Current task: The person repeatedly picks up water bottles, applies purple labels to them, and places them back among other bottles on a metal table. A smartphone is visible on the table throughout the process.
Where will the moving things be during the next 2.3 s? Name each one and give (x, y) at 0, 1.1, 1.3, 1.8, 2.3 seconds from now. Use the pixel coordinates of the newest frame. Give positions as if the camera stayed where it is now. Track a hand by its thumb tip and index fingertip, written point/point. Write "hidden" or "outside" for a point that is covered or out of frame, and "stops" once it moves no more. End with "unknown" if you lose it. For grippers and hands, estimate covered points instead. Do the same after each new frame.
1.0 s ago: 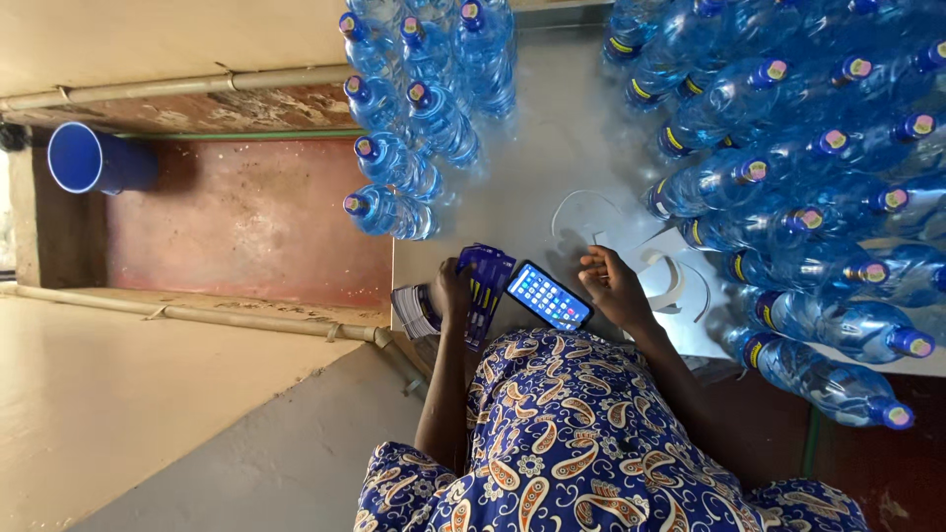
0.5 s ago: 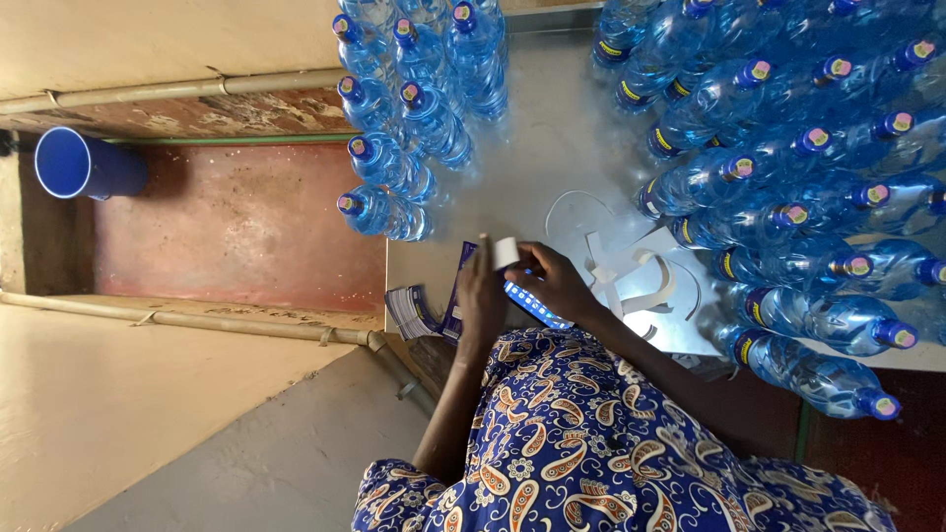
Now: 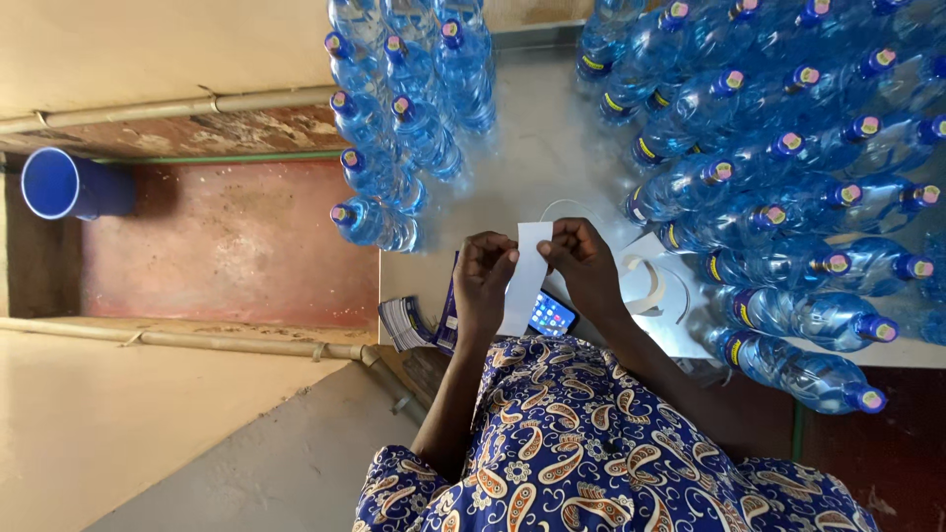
purple label with white backing: (525, 276) (537, 278) (536, 292) (537, 274) (541, 272)
left hand: (516, 258)/(506, 247) (524, 246)/(532, 248) (526, 249)/(536, 253) stops
right hand: (544, 249)/(549, 240) (552, 254)/(550, 265) (537, 266)/(538, 277) (560, 243)/(557, 253) (558, 254)/(556, 250)

